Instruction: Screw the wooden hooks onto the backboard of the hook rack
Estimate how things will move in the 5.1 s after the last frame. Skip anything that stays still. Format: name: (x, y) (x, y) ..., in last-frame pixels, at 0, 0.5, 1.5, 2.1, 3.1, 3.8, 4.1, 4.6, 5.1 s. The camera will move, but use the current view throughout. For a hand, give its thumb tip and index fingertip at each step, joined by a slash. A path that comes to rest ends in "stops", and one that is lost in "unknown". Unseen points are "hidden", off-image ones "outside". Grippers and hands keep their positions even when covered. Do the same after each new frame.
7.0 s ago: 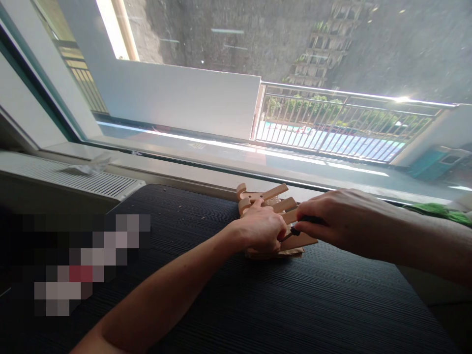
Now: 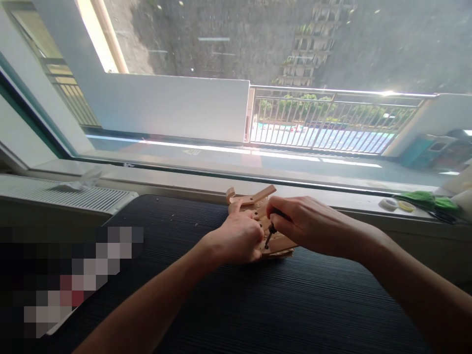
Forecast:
right hand: (273, 215)/(278, 223) (280, 226)/(284, 232) (277, 225)/(280, 234) (271, 219)/(282, 229) (271, 220)/(278, 225) (269, 222)/(271, 222) (274, 222)/(279, 226) (282, 224)/(272, 222) (278, 219)/(271, 209)

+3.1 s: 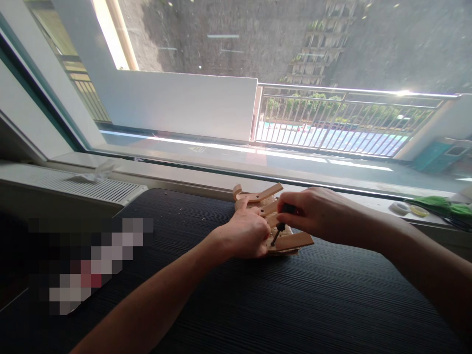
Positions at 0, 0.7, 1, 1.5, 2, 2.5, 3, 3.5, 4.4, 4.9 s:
black-handled screwdriver: (282, 223) (283, 222) (283, 222) (285, 220) (286, 217) (286, 219) (286, 218) (286, 218) (289, 218) (290, 218)
left hand: (269, 245)/(260, 248) (268, 246)/(260, 248) (268, 246)/(260, 247) (269, 247)/(261, 247) (270, 245)/(262, 247) (271, 244)/(261, 247) (272, 247)/(262, 247) (285, 237)/(274, 244) stops
right hand: (280, 217)/(286, 222) (277, 218)/(280, 218) (283, 219)/(287, 223) (291, 221)/(280, 219) (287, 216)/(279, 206) (289, 219)/(277, 206) (282, 216)/(278, 211) (283, 221)/(278, 211) (289, 215)/(283, 205) (291, 212)/(285, 207)

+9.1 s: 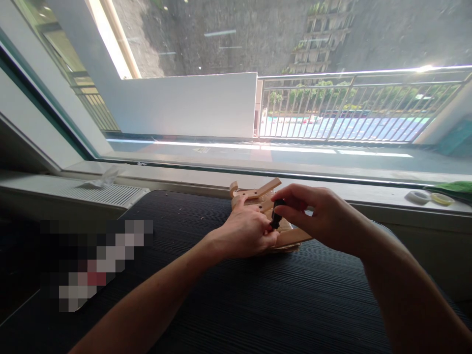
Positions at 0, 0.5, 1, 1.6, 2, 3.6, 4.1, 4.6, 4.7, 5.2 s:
black-handled screwdriver: (277, 215) (276, 216) (277, 216) (276, 217) (275, 217) (278, 205) (243, 235) (213, 251) (219, 247) (205, 256)
wooden hook rack: (264, 216) (264, 217) (264, 217) (264, 217) (264, 217) (261, 217) (234, 227) (194, 242) (194, 241) (199, 239)
left hand: (281, 234)/(262, 242) (282, 234)/(264, 243) (280, 233)/(264, 242) (284, 235)/(271, 241) (281, 234)/(269, 240) (273, 252)/(264, 238) unknown
right hand: (278, 210)/(273, 205) (279, 210)/(273, 205) (277, 213)/(270, 206) (274, 216)/(272, 214) (277, 215)/(265, 209) (275, 207)/(275, 206) (236, 238)/(238, 240) (206, 252)/(208, 256) (210, 255)/(212, 256) (213, 256)/(212, 267)

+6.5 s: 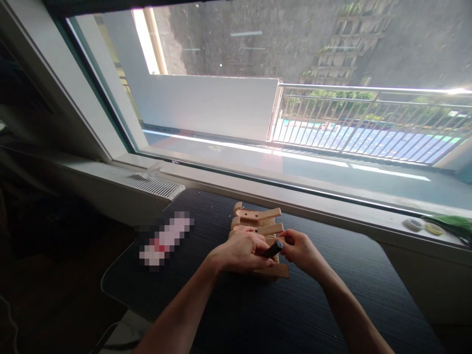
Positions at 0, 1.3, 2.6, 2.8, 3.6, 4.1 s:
black-handled screwdriver: (273, 251) (261, 254) (263, 249) (261, 249) (259, 244) (252, 239)
left hand: (273, 264)/(269, 265) (265, 269)/(261, 268) (267, 262)/(261, 263) (266, 263)/(258, 263) (265, 257)/(260, 258) (258, 253)/(258, 255)
right hand: (275, 238)/(275, 243) (264, 257)/(261, 258) (268, 253)/(265, 256) (271, 252)/(265, 257) (269, 245)/(263, 247) (258, 239)/(252, 239)

